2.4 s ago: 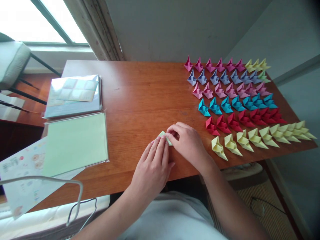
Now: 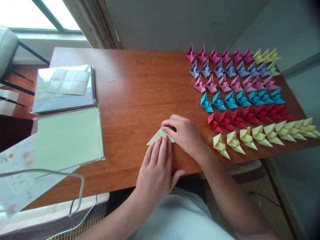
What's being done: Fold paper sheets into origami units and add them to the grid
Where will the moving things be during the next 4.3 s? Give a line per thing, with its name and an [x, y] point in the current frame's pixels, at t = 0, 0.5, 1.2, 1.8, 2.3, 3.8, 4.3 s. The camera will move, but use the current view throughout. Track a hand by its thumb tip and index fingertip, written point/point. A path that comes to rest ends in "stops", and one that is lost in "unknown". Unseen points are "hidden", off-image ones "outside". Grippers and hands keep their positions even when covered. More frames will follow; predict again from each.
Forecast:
light green folded origami paper: [160, 137] [161, 136] [163, 137] [162, 137] [162, 136] [168, 140] [167, 140]
left hand: [183, 170]/[170, 142] [189, 175]/[176, 142] [172, 172]/[162, 143] [156, 148]/[157, 133] [160, 142]/[161, 126] [162, 137]/[161, 133] [162, 137]/[161, 134]
right hand: [164, 127]/[163, 130] [165, 127]/[163, 130] [183, 152]/[172, 141] [178, 142]/[173, 141] [175, 141]/[175, 143] [174, 145]/[167, 142] [174, 146]/[167, 144]

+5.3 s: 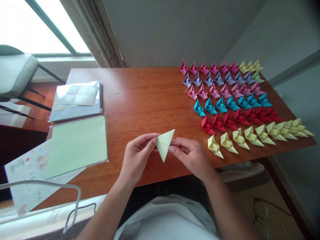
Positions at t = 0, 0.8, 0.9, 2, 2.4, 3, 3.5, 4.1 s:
left hand: [160, 139]/[160, 137] [165, 144]/[165, 143] [165, 145]/[165, 145] [158, 140]/[158, 138] [158, 141]/[158, 138] [158, 141]/[158, 138] [159, 141]/[159, 139] [162, 143]/[163, 140]

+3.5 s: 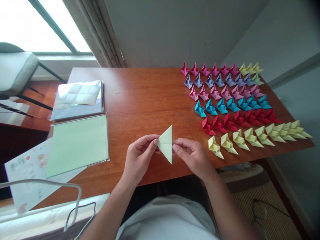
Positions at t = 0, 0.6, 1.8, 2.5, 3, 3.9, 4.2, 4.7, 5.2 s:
light green folded origami paper: [166, 143] [170, 143] [174, 141] [166, 142] [167, 143] [171, 149] [173, 147] [175, 149] [177, 152]
left hand: [161, 141]/[161, 139] [163, 143]/[164, 140] [167, 153]/[169, 139] [158, 148]/[164, 136] [165, 144]/[165, 136] [173, 154]/[170, 145] [173, 156]/[172, 153] [171, 157]/[171, 160] [177, 160]/[175, 162]
right hand: [173, 146]/[166, 147] [175, 147]/[169, 143] [177, 142]/[171, 137] [177, 146]/[166, 136] [177, 146]/[165, 137] [176, 138]/[172, 141] [182, 137]/[176, 138] [169, 148]/[167, 147] [168, 145]/[171, 150]

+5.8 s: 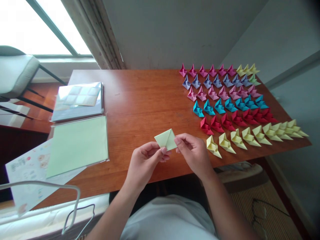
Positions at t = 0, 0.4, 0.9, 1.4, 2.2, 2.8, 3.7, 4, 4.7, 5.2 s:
light green folded origami paper: [166, 140] [167, 142] [170, 145] [168, 152] [168, 155] [165, 148] [162, 145] stops
left hand: [169, 149]/[168, 151] [171, 150]/[169, 152] [174, 153]/[171, 156] [175, 155]/[171, 160] [169, 147]/[169, 157] [166, 147]/[166, 155] [159, 152]/[162, 148] [160, 153]/[162, 150] [154, 151]/[161, 148] [156, 150]/[161, 149]
right hand: [175, 140]/[173, 146] [175, 138]/[172, 142] [175, 135]/[171, 142] [168, 141]/[170, 148] [165, 143]/[166, 150] [168, 139]/[169, 143] [166, 149]/[163, 148] [163, 157]/[163, 149] [165, 156]/[164, 150] [166, 150]/[164, 149]

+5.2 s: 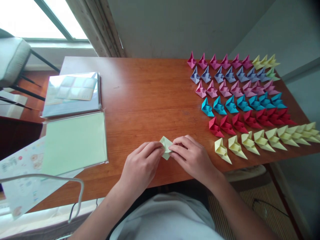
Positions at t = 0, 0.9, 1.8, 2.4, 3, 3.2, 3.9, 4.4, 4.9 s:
left hand: [160, 153]/[165, 152] [159, 143]/[161, 138] [159, 143]/[162, 138] [159, 145]/[163, 139] [185, 170]/[171, 147] [191, 173]/[173, 146] [186, 173]/[172, 147] [163, 172]/[159, 153] [160, 173]/[160, 151]
right hand: [171, 152]/[168, 151] [168, 140]/[168, 143] [166, 138]/[167, 141] [164, 135]/[169, 137] [164, 136]/[170, 139] [164, 137]/[169, 138] [182, 153]/[171, 144] [184, 153]/[172, 144] [182, 149]/[172, 144]

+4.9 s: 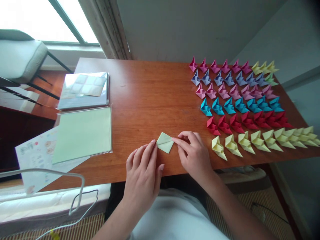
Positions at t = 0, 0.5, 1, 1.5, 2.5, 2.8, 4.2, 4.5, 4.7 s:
light green folded origami paper: [165, 143] [165, 143] [168, 150] [167, 149] [166, 141] [165, 142] [164, 139] stops
left hand: [159, 164]/[160, 144] [157, 156]/[159, 144] [157, 146]/[164, 137] [164, 150]/[167, 140] [159, 143]/[162, 144] [157, 143]/[164, 141] [160, 139]/[162, 137] stops
right hand: [180, 144]/[171, 139] [171, 140]/[170, 141] [183, 139]/[173, 138] [173, 146]/[173, 147] [174, 144]/[170, 144] [174, 143]/[166, 142] [169, 138]/[169, 141] stops

